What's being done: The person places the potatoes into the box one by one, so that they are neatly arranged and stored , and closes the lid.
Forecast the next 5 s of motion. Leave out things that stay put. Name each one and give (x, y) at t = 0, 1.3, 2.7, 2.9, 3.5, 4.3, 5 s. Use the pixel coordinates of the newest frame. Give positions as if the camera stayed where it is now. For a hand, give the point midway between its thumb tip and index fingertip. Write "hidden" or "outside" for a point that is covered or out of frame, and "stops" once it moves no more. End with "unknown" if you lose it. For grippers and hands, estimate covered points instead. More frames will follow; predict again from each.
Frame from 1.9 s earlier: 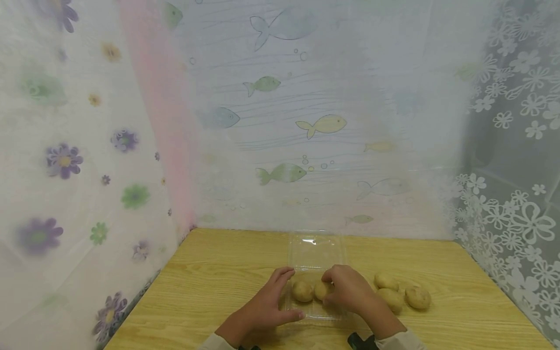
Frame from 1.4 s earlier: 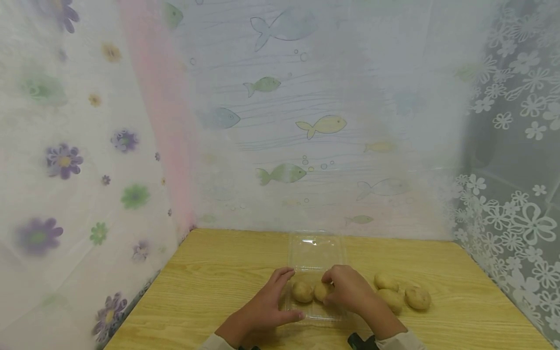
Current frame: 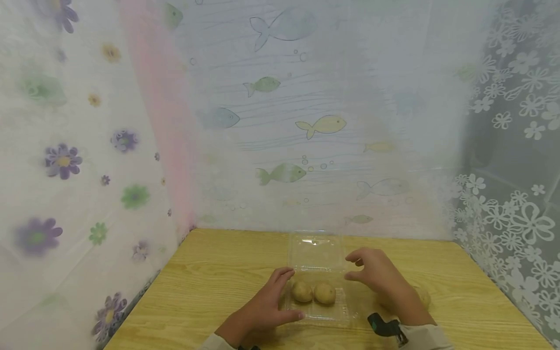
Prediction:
pale yellow oval potato: (386, 282) (386, 282) (383, 281) (384, 281) (389, 284) (387, 280) (383, 270)
right hand: (342, 269) (373, 262) (379, 276) (379, 277) (382, 280) (381, 275) (374, 267)

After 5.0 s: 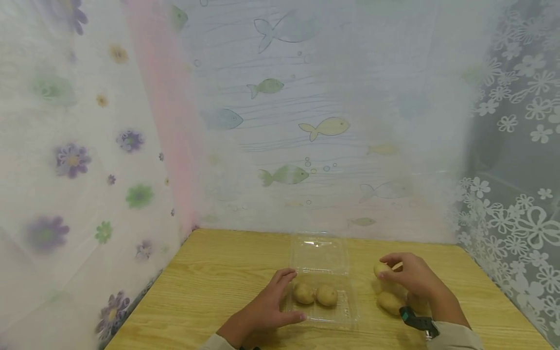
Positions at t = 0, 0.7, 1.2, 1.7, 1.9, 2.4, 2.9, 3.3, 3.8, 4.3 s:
pale yellow oval potato: (384, 271) (381, 268) (379, 266) (373, 263) (368, 263) (361, 263) (351, 264) (346, 265) (338, 270) (333, 273)
right hand: (376, 268) (374, 265) (371, 263) (365, 260) (361, 260) (354, 260) (345, 262) (340, 263) (333, 267) (327, 272)

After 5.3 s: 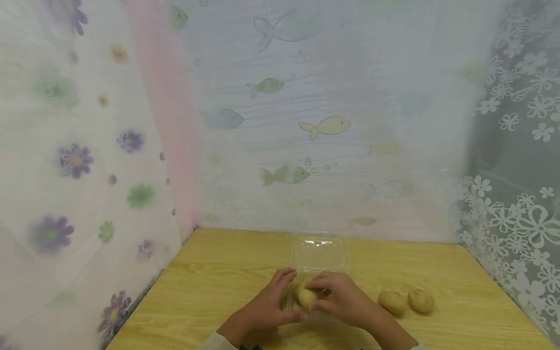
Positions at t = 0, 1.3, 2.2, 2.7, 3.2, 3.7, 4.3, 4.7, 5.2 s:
pale yellow oval potato: (309, 298) (306, 303) (305, 307) stops

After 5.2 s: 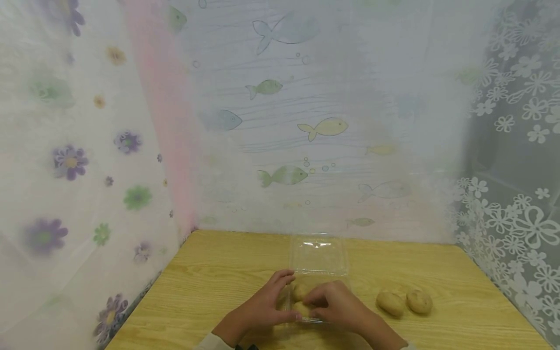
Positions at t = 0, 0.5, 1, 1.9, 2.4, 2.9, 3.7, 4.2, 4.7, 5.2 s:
right hand: (303, 310) (302, 311) (304, 307) (343, 288) (363, 279) (375, 286) (384, 295) (384, 298) (385, 302) (385, 303)

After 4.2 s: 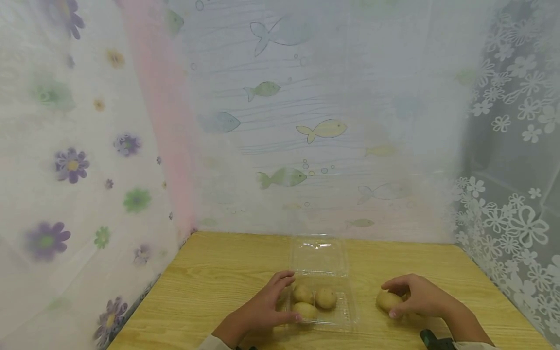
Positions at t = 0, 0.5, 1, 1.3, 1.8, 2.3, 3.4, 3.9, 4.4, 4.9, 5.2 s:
oblong yellow-brown potato: (390, 302) (391, 304) (390, 303) (391, 303) (390, 303) (390, 302) (388, 296) (387, 292) (382, 288) (379, 284) (376, 283)
right hand: (384, 298) (384, 302) (384, 303) (385, 303) (383, 304) (383, 304) (382, 296) (378, 292) (375, 288) (371, 285) (368, 284)

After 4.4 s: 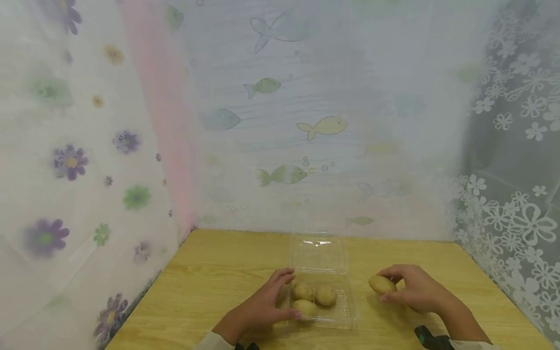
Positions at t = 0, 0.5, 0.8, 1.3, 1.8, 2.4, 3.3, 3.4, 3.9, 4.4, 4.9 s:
oblong yellow-brown potato: (382, 286) (379, 282) (376, 281) (371, 280) (361, 284) (350, 287) (340, 296) (339, 297) (336, 302) (336, 307) (335, 310)
right hand: (375, 286) (371, 283) (368, 281) (365, 281) (355, 287) (345, 290) (336, 297) (334, 298) (332, 303) (330, 306) (328, 307)

